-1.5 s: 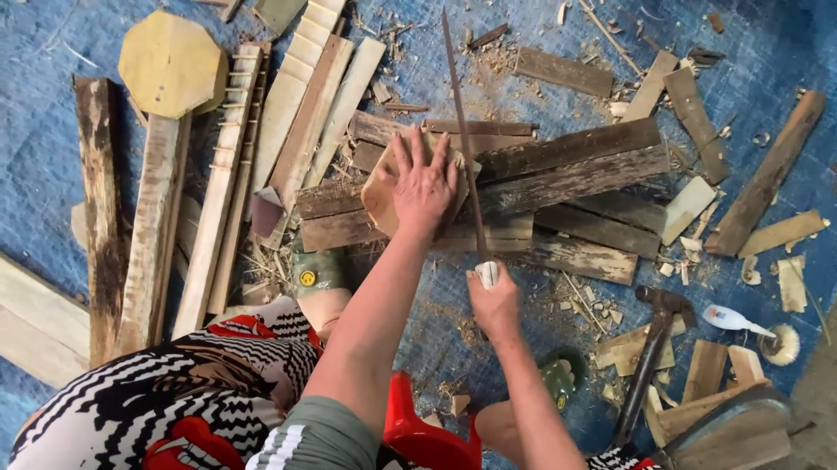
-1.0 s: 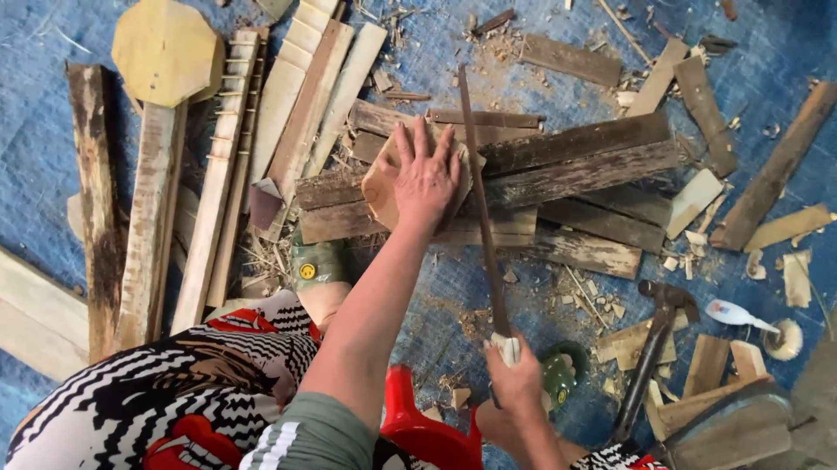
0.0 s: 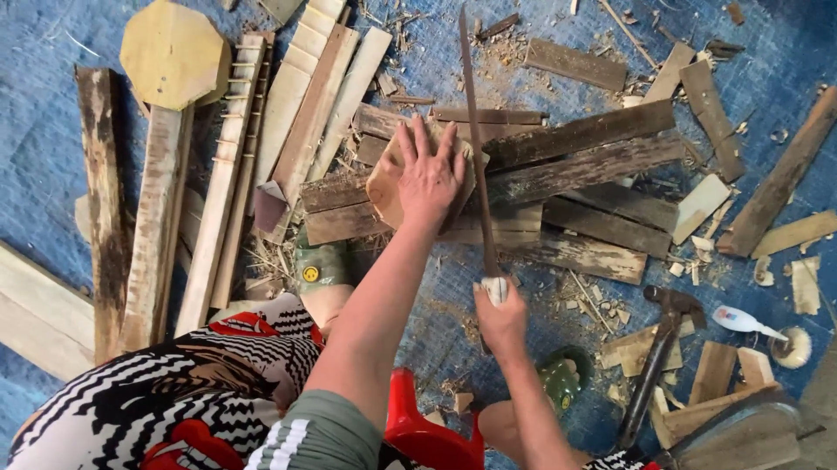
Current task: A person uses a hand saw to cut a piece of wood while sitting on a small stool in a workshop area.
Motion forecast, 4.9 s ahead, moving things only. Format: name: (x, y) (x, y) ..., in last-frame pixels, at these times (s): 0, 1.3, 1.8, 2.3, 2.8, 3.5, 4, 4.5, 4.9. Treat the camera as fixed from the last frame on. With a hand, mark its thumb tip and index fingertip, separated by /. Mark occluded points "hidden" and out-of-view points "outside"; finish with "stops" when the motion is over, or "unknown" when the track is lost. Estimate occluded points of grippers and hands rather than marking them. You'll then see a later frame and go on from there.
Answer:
hand saw with white-wrapped handle: (481, 183) (485, 167) (483, 160) (479, 150) (481, 145) (486, 178) (485, 174) (488, 180) (489, 168)
left hand: (460, 154)/(452, 128) (465, 155)/(458, 133) (460, 211)/(459, 154) (446, 221)/(456, 158) (452, 217)/(460, 155) (440, 208)/(464, 160) (451, 212)/(461, 156) (457, 211)/(462, 154) (454, 218)/(468, 165)
right hand: (476, 287)/(490, 281) (478, 271)/(491, 268) (469, 264)/(492, 256) (470, 242)/(496, 238) (473, 245)/(492, 237) (474, 282)/(500, 274) (479, 275)/(495, 267) (483, 287)/(505, 277) (474, 270)/(496, 262)

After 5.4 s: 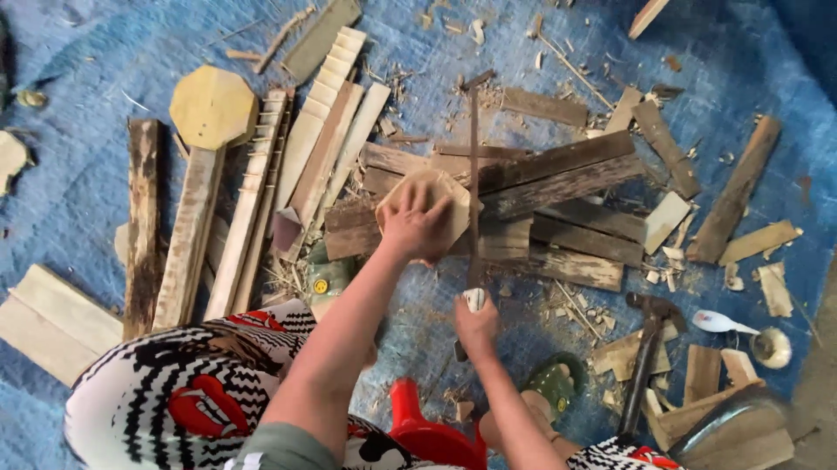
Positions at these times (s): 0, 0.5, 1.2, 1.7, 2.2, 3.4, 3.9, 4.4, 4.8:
hand saw with white-wrapped handle: (475, 215) (473, 211) (469, 180) (464, 179) (471, 183) (475, 223) (475, 205) (474, 207) (471, 182)
light brown octagonal wood piece: (425, 213) (423, 216) (423, 194) stops
left hand: (447, 246)/(452, 199) (419, 246)/(411, 260) (425, 221)/(423, 231) (442, 213)/(433, 225) (453, 186)/(440, 161) stops
right hand: (457, 298)/(470, 299) (460, 297)/(471, 294) (464, 264)/(481, 255) (467, 262)/(486, 255) (472, 270)/(480, 273) (482, 314)/(488, 316) (469, 297)/(492, 294) (475, 299)/(494, 296) (477, 272)/(490, 269)

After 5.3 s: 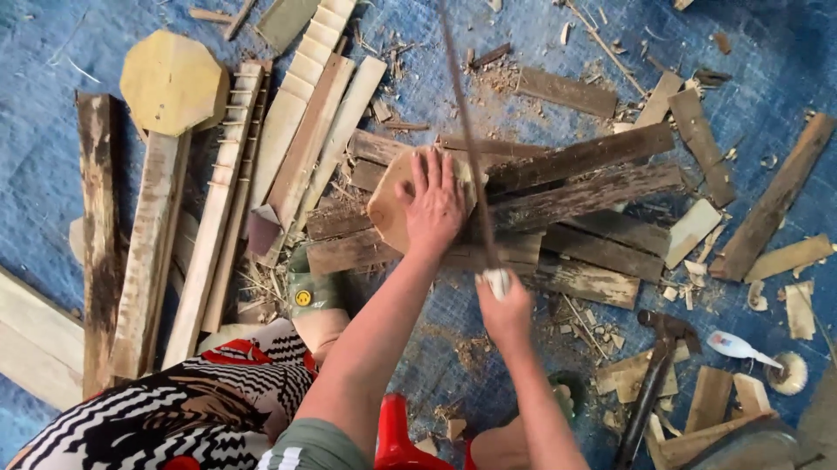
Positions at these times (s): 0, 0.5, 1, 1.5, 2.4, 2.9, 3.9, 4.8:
hand saw with white-wrapped handle: (477, 172) (496, 254) (488, 230) (484, 203) (487, 206) (488, 175) (501, 272) (488, 180)
right hand: (478, 281)/(484, 283) (499, 357)/(504, 360) (491, 334)/(499, 334) (478, 307)/(494, 302) (487, 309)/(502, 304) (488, 284)/(493, 287) (504, 380)/(513, 372) (484, 289)/(508, 285)

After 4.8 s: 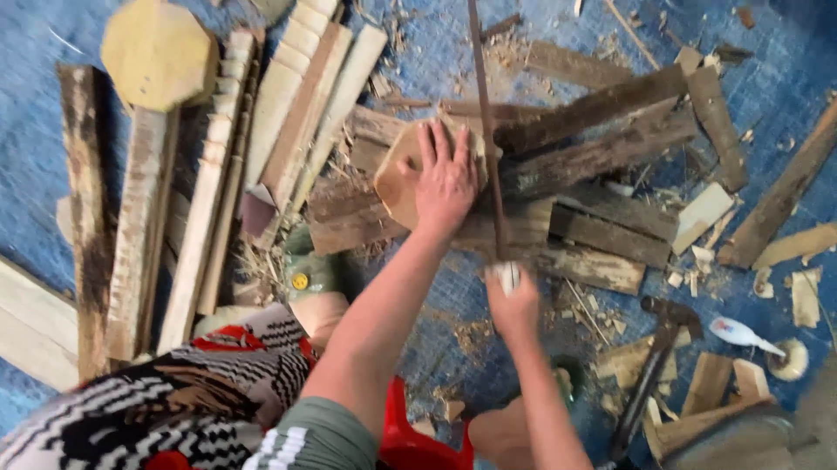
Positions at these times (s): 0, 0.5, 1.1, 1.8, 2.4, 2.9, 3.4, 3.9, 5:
hand saw with white-wrapped handle: (492, 159) (493, 148) (472, 158) (475, 146) (485, 235) (484, 234) (482, 213) (482, 185) (474, 151)
left hand: (470, 162)/(463, 131) (473, 156)/(467, 127) (457, 166)/(452, 135) (455, 166)/(452, 137) (460, 164)/(444, 129) (454, 165)/(443, 128) (453, 163)/(446, 133) (458, 165)/(451, 134) (454, 156)/(445, 127)
right hand: (486, 273)/(509, 269) (485, 257)/(498, 253) (466, 272)/(493, 266) (471, 254)/(485, 250) (484, 347)/(488, 342) (483, 343)/(489, 336) (475, 327)/(494, 321) (481, 297)/(501, 285) (470, 262)/(491, 252)

